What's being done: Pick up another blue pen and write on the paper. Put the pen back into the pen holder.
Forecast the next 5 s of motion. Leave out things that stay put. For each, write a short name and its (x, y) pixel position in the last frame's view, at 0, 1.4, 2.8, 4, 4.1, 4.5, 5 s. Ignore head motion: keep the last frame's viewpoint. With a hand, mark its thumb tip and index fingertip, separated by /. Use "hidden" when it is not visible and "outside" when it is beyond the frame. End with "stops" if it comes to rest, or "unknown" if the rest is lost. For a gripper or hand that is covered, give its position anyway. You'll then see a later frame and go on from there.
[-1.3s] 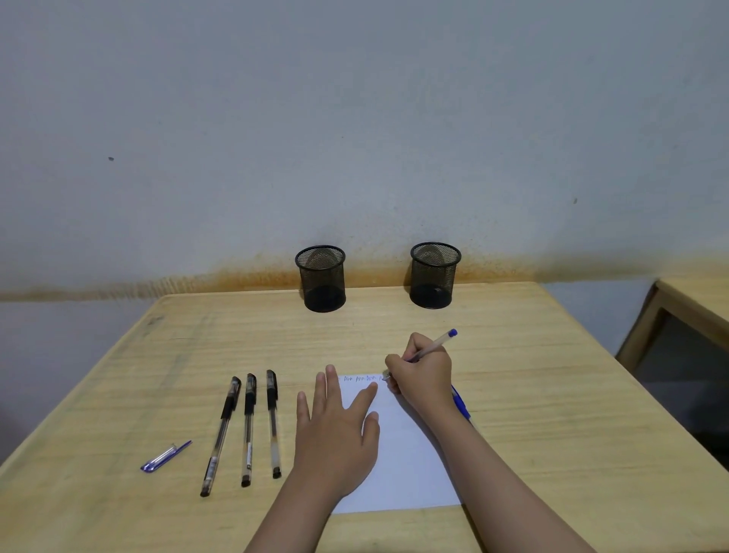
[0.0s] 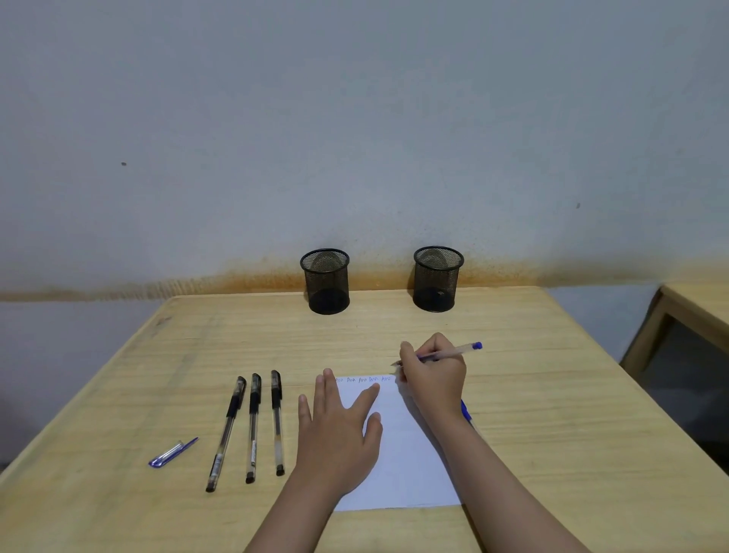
blue pen with clear barrel: (437, 355) (321, 405) (379, 460) (487, 432) (486, 430) (487, 396) (470, 210)
blue and clear pen cap: (172, 453) (231, 440) (312, 454) hidden hidden hidden hidden
blue pen with clear barrel: (466, 413) (466, 413) (466, 413) (472, 426) (472, 425) (466, 392) (459, 215)
bunch of three black pens: (253, 429) (253, 429) (253, 429) (269, 416) (275, 413) (281, 394) (300, 235)
left hand: (373, 407)/(375, 375) (228, 454)/(236, 438) (300, 451)/(320, 451) (279, 419)/(260, 419) (282, 418)/(262, 413) (282, 391)/(293, 397) (302, 239)/(313, 229)
right hand: (406, 347)/(416, 363) (283, 414)/(281, 416) (338, 476)/(323, 458) (464, 427)/(477, 414) (464, 425)/(477, 415) (458, 384)/(470, 383) (458, 198)/(459, 196)

